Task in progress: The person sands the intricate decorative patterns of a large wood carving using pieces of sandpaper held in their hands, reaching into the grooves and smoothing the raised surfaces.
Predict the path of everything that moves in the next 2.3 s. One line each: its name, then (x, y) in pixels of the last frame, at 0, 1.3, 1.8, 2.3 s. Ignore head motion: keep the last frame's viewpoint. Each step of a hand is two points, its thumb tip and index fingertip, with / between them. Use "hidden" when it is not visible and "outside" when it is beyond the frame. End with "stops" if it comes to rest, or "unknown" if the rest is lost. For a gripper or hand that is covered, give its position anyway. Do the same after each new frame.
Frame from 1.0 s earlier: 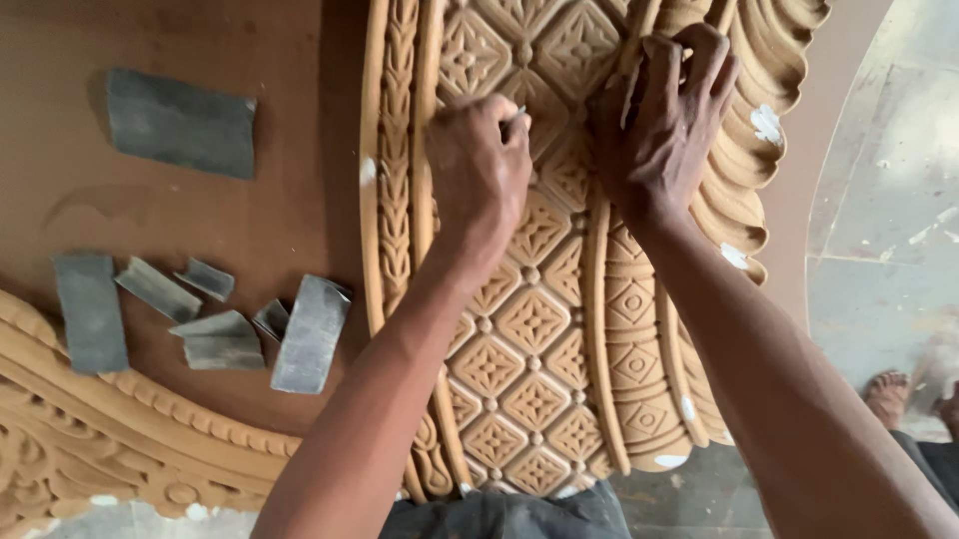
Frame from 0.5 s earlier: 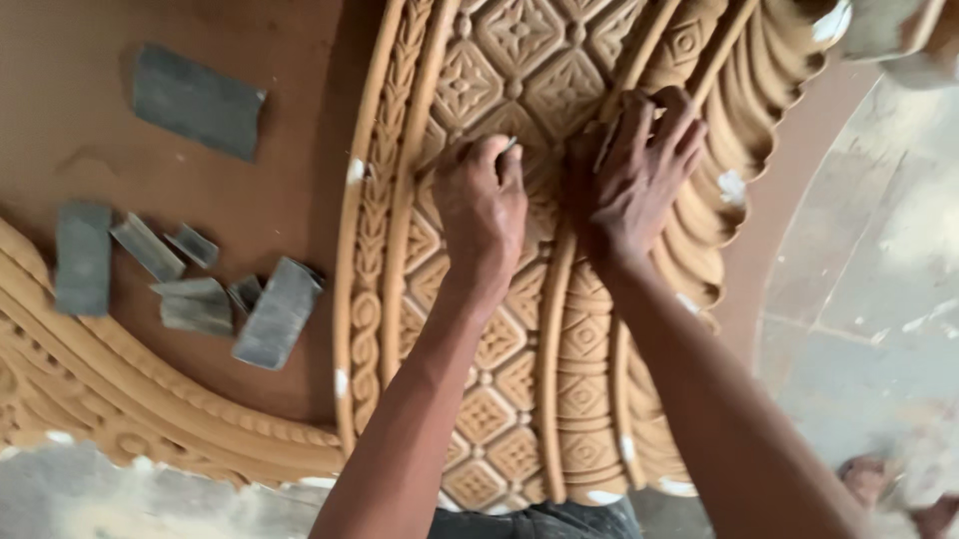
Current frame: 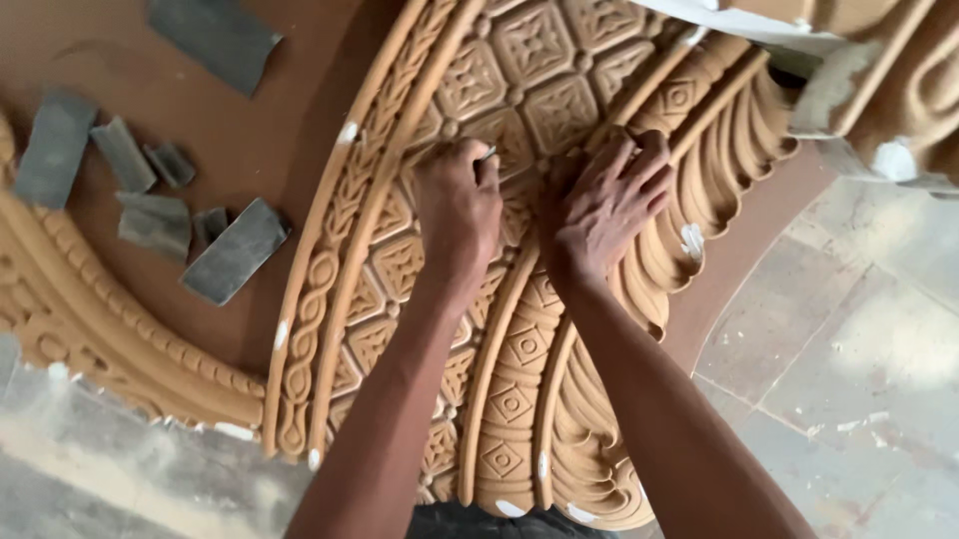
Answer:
small folded piece of grey sandpaper: (489, 153) (482, 136) (479, 186) (476, 245)
left hand: (483, 151)/(484, 157) (488, 146)/(479, 139) (449, 147)/(451, 172) (465, 210)/(481, 207)
right hand: (561, 156)/(634, 134) (554, 153)/(620, 124) (553, 143)/(620, 113) (493, 232)/(473, 203)

